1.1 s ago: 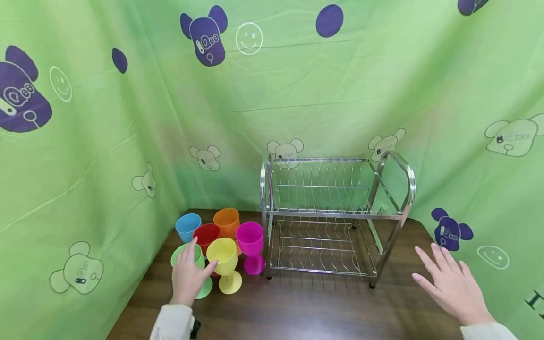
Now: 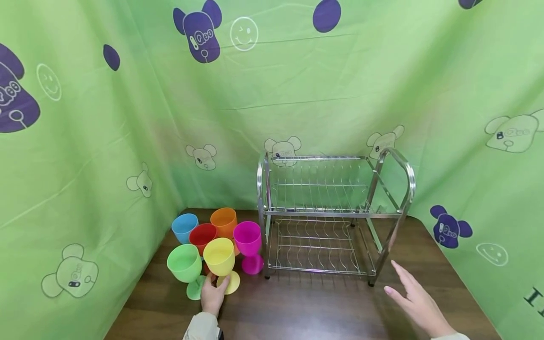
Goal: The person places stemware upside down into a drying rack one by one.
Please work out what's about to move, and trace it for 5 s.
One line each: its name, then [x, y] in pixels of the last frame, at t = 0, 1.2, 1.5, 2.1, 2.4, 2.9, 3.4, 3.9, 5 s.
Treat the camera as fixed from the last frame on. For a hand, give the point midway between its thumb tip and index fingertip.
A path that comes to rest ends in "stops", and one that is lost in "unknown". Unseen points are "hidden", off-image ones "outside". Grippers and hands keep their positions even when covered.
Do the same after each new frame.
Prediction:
yellow plastic goblet: [222, 263] [233, 267] [238, 267] [253, 268] [264, 270] [281, 278] [301, 287] [308, 287] [315, 282]
left hand: [236, 273] [246, 268] [251, 269] [267, 270] [277, 269] [294, 275] [315, 282] [321, 278] [329, 276]
right hand: [403, 271] [392, 274] [386, 275] [369, 277] [355, 275] [336, 270] [328, 276] [328, 282] [332, 280]

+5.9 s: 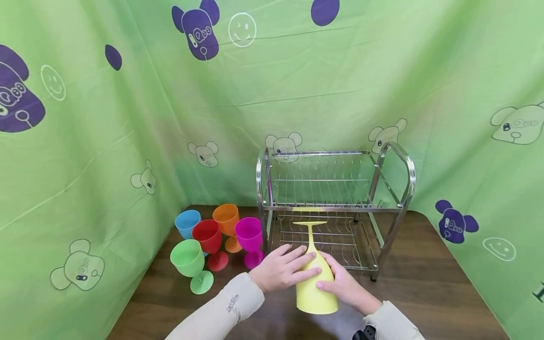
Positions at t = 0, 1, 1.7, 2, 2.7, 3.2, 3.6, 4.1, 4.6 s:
yellow plastic goblet: [315, 276] [325, 265] [336, 250] [338, 239] [343, 193] [345, 167] [355, 162] [363, 166] [361, 169]
left hand: [326, 269] [275, 222] [276, 216] [279, 217] [280, 217] [280, 219] stops
right hand: [328, 266] [341, 262] [352, 248] [355, 237] [359, 191] [361, 164] [371, 157] [379, 161] [374, 163]

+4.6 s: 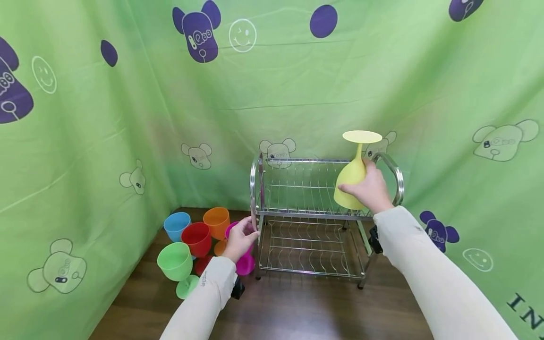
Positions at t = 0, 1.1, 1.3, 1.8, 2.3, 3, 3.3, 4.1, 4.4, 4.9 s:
magenta plastic goblet: [245, 260] [245, 260] [245, 260] [245, 260] [245, 260] [245, 260] [245, 260] [245, 260] [245, 260] [250, 237]
left hand: [273, 227] [274, 227] [274, 228] [274, 228] [269, 231] [248, 238] [244, 245] [249, 252] [250, 248] [252, 246]
right hand: [366, 171] [365, 181] [365, 181] [365, 182] [364, 183] [364, 184] [356, 195] [324, 258] [318, 276] [309, 291]

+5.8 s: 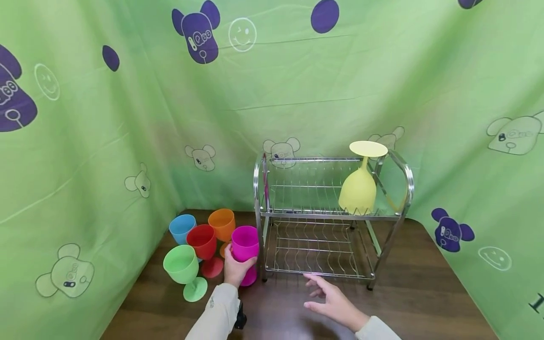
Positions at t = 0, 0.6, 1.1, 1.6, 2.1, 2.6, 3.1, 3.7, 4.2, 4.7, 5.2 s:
magenta plastic goblet: [246, 249] [244, 252] [267, 272] [287, 289] [298, 294] [304, 282] [300, 274] [296, 273] [307, 247] [315, 205] [316, 178]
left hand: [258, 250] [253, 253] [270, 271] [287, 288] [302, 292] [290, 267] [308, 277] [308, 272] [272, 233] [273, 226] [276, 226]
right hand: [318, 289] [317, 281] [320, 271] [310, 273] [300, 279] [309, 273] [313, 265] [309, 263] [319, 238] [328, 199] [328, 176]

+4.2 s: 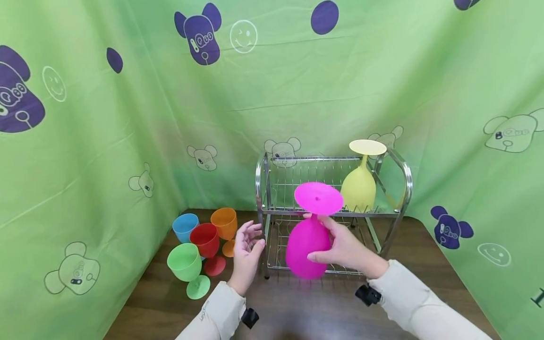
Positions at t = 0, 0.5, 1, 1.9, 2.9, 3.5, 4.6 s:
magenta plastic goblet: [309, 241] [318, 201] [317, 176] [322, 176] [319, 184] stops
left hand: [274, 231] [275, 224] [278, 225] [279, 226] [278, 225] [278, 227] [253, 247]
right hand: [320, 235] [329, 197] [328, 174] [335, 169] [333, 177] [332, 177] [326, 188]

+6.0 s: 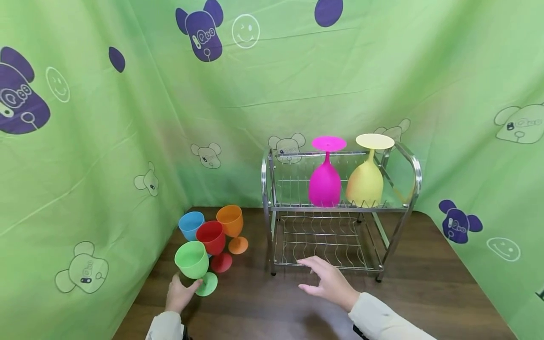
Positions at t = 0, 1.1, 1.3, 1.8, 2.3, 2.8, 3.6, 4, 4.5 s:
green plastic goblet: [195, 265] [194, 265] [193, 268] [191, 260] [217, 254] [253, 259] [285, 270] [294, 270] [301, 252]
left hand: [205, 277] [208, 266] [205, 268] [204, 259] [228, 256] [268, 260] [298, 275] [304, 271] [282, 225]
right hand: [312, 273] [291, 295] [287, 294] [291, 278] [299, 251] [301, 247] [297, 261] [305, 257] [315, 243]

